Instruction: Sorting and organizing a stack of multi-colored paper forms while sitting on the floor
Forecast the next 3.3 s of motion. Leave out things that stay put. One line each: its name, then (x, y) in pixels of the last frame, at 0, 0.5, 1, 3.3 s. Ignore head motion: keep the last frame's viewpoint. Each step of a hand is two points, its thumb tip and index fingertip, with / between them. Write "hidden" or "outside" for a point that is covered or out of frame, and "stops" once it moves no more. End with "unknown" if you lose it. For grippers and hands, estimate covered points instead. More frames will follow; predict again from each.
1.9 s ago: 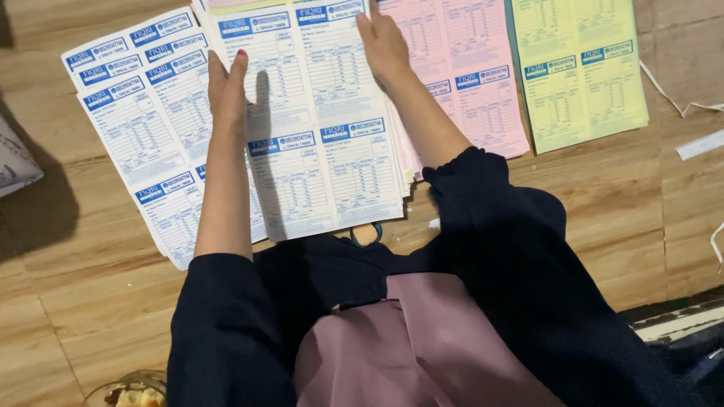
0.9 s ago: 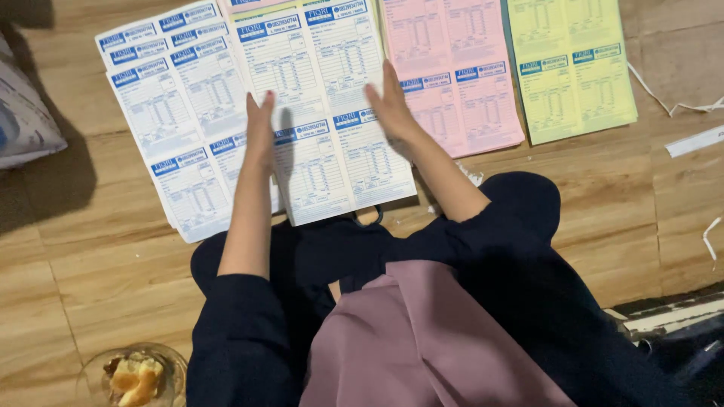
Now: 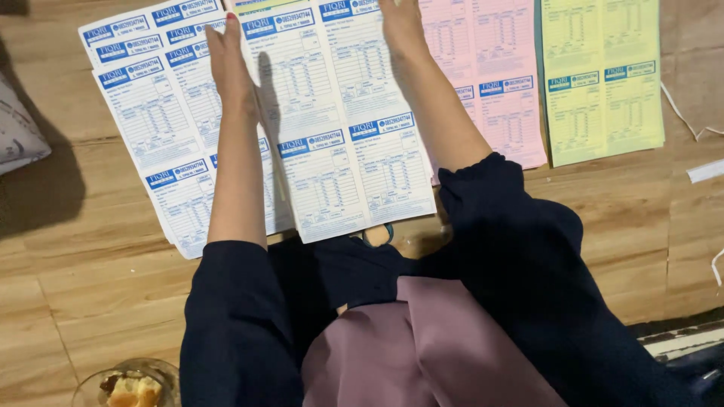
stack of collated multi-colored forms: (334, 115) (333, 110) (325, 103) (325, 90)
left hand: (238, 19)/(211, 25) (382, 249)/(415, 173) (378, 198)/(333, 125) (274, 82)/(229, 62)

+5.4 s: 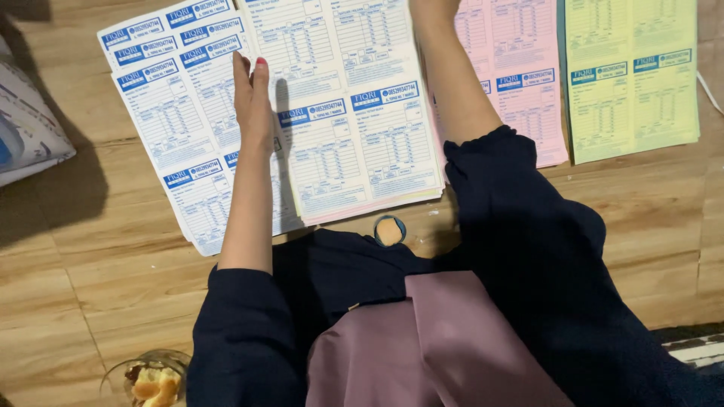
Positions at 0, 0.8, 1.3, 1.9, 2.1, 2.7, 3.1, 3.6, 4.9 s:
yellow form sheet: (631, 66) (631, 66) (631, 66) (631, 66) (631, 66) (631, 66) (631, 66) (631, 66) (617, 76)
left hand: (259, 63)/(234, 55) (284, 33)/(221, 14) (403, 216)/(377, 137) (318, 204)/(284, 189) (301, 204)/(292, 187) (295, 204)/(292, 202) (314, 217)/(293, 209) (400, 266)/(398, 242) (278, 225)/(280, 225)

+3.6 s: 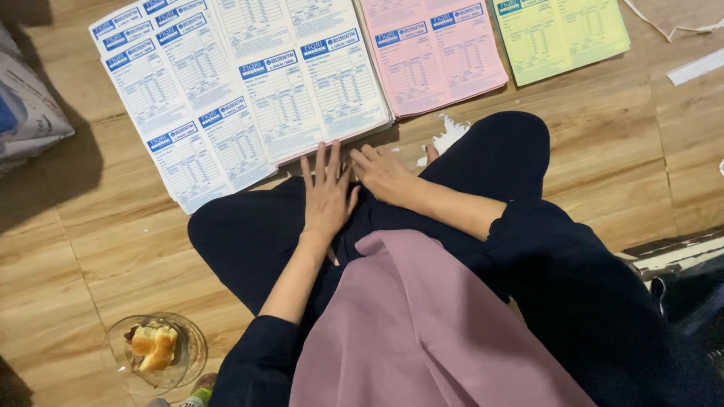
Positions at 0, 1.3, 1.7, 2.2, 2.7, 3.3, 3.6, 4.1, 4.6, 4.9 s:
yellow form sheet: (559, 16) (555, 11) outside (425, 35) (443, 44) (463, 54) (468, 52) (472, 42) (403, 22) (290, 61)
pink form sheet: (430, 29) (430, 29) (430, 29) (430, 29) (430, 29) (395, 97) (406, 92) (412, 82) (364, 79) (361, 55)
white form sheet: (190, 113) (190, 113) (190, 113) (190, 113) (190, 113) (190, 113) (190, 113) (192, 120) (191, 120) (191, 129)
left hand: (359, 187)/(352, 162) (239, 150)/(241, 151) (244, 151)/(245, 151) (241, 156)/(242, 155) (246, 160)/(239, 162) (245, 170)/(242, 167) (246, 172)/(242, 168) (236, 183)/(204, 148) (232, 187)/(225, 157) (227, 182)/(223, 183)
right hand: (362, 175)/(356, 165) (537, 93)/(555, 65) (565, 3)/outside (401, 100)/(391, 88) unknown

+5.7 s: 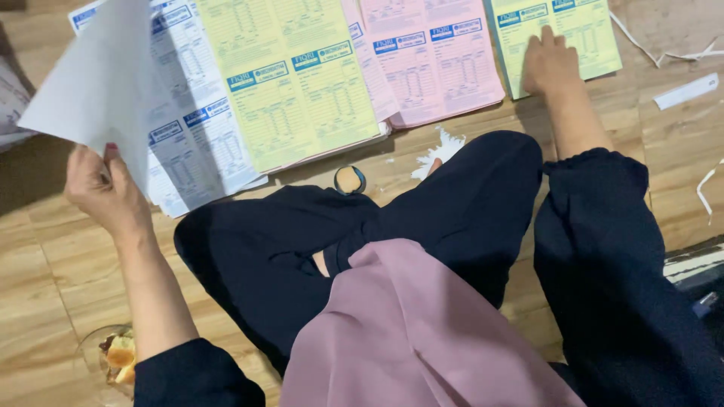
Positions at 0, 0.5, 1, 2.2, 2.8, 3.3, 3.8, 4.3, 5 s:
white form sheet: (100, 81) (279, 47) (289, 57) (289, 57) (289, 57) hidden hidden hidden hidden
yellow form sheet: (554, 18) (564, 22) (449, 24) (438, 22) (301, 35) (294, 59) (305, 52) (305, 52) hidden
pink form sheet: (430, 41) (430, 41) (430, 41) (422, 66) (369, 71) (378, 80) (383, 71) stops
white form sheet: (190, 118) (190, 118) (190, 118) (190, 118) (178, 123) (166, 109) (129, 54) (302, 44) (298, 48)
yellow form sheet: hidden hidden (555, 18) (555, 18) (555, 18) (555, 18) (559, 20) (575, 12) (456, 40)
left hand: (113, 146)/(115, 179) (314, 115)/(332, 96) (268, 141)/(267, 103) (244, 184)/(235, 171) (237, 184)/(227, 186) (215, 177)/(199, 183) (124, 113)/(115, 88) (338, 116)/(359, 104) (268, 188)/(224, 135)
right hand: (524, 73)/(529, 40) (561, 77)/(559, 76) (415, 99)/(420, 82) (437, 66)/(451, 59) (268, 82)/(254, 80) (314, 132)/(310, 113) (527, 112)/(551, 68) (571, 30)/(581, 36) (401, 118)/(410, 98)

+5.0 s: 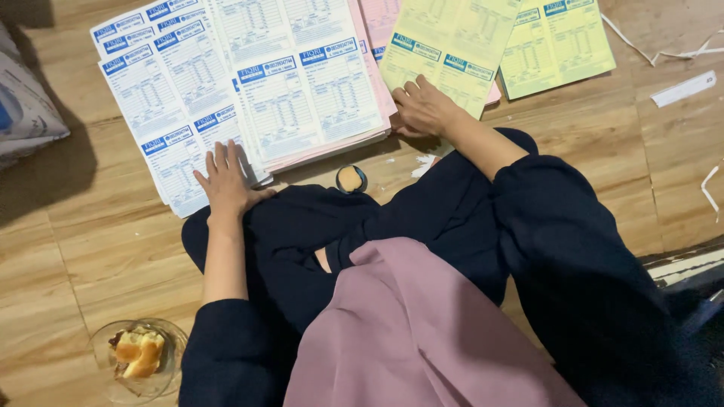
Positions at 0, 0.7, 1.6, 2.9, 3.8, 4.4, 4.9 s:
yellow form sheet: (447, 47) (454, 54) (343, 30) (356, 54) stops
pink form sheet: (382, 23) (410, 112) (401, 60) (375, 76) stops
white form sheet: (188, 118) (195, 127) (177, 119) (291, 69) stops
yellow form sheet: (559, 34) (559, 34) (559, 34) (550, 20) (536, 27) (458, 45) (460, 58)
pink form sheet: hidden hidden (438, 49) (438, 49) (438, 49) (438, 49) (403, 114)
white form sheet: hidden hidden hidden (201, 124) (195, 133) (191, 127) (188, 130)
left hand: (270, 191)/(229, 141) (252, 185)/(249, 188) (218, 174)/(211, 177) (279, 158)/(254, 125) (258, 177)/(247, 192) (242, 182)/(240, 178) (241, 181)/(235, 180)
right hand: (398, 123)/(405, 104) (417, 107)/(425, 114) (305, 65)/(296, 59) (533, 94)/(535, 93) (541, 63)/(546, 56) (403, 108)/(398, 91) (408, 117)/(419, 106)

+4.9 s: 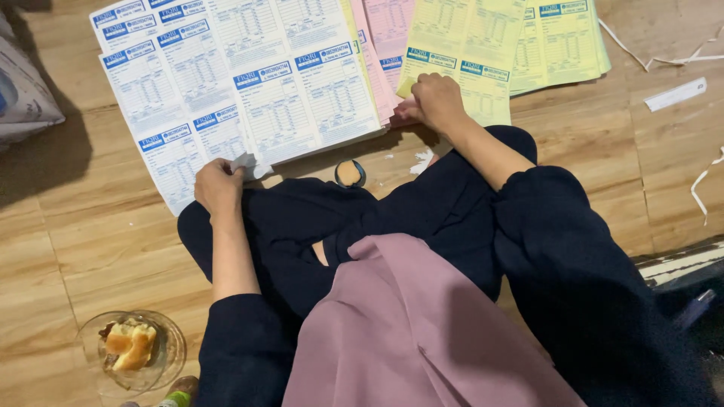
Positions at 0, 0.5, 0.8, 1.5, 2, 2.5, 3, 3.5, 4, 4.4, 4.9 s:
yellow form sheet: (462, 57) (487, 23) (429, 39) (369, 62) stops
pink form sheet: (405, 109) (422, 38) (446, 83) (292, 44) (209, 24) stops
white form sheet: (188, 120) (187, 119) (173, 107) (270, 49) (296, 59) stops
yellow form sheet: (559, 32) (559, 32) (559, 32) (559, 32) (541, 20) (532, 36) (526, 27) (527, 26) (529, 27) (533, 4) (434, 35)
yellow form sheet: hidden hidden hidden hidden hidden hidden hidden (522, 76) (527, 89) (516, 50) (516, 50)
white form sheet: hidden hidden hidden (187, 98) (187, 98) (187, 98) (188, 108) (191, 115) (190, 120) (190, 118) (187, 109)
left hand: (240, 173)/(234, 171) (235, 172)/(230, 172) (206, 153)/(204, 174) (311, 77)/(324, 53) (302, 131)/(289, 102) (256, 170)/(240, 146) (239, 169)/(239, 168) (239, 169)/(232, 169) (237, 174)/(220, 180) (230, 166)/(214, 176) (226, 166)/(219, 167)
right hand: (409, 114)/(420, 103) (440, 48)/(450, 35) (346, 28)/(340, 21) (337, 109)/(335, 95) (491, 94)/(517, 61) (533, 79)/(530, 77) (530, 53)/(557, 66) (552, 60)/(575, 72) (561, 57)/(573, 59) (534, 5)/(532, 8) (411, 109)/(408, 105)

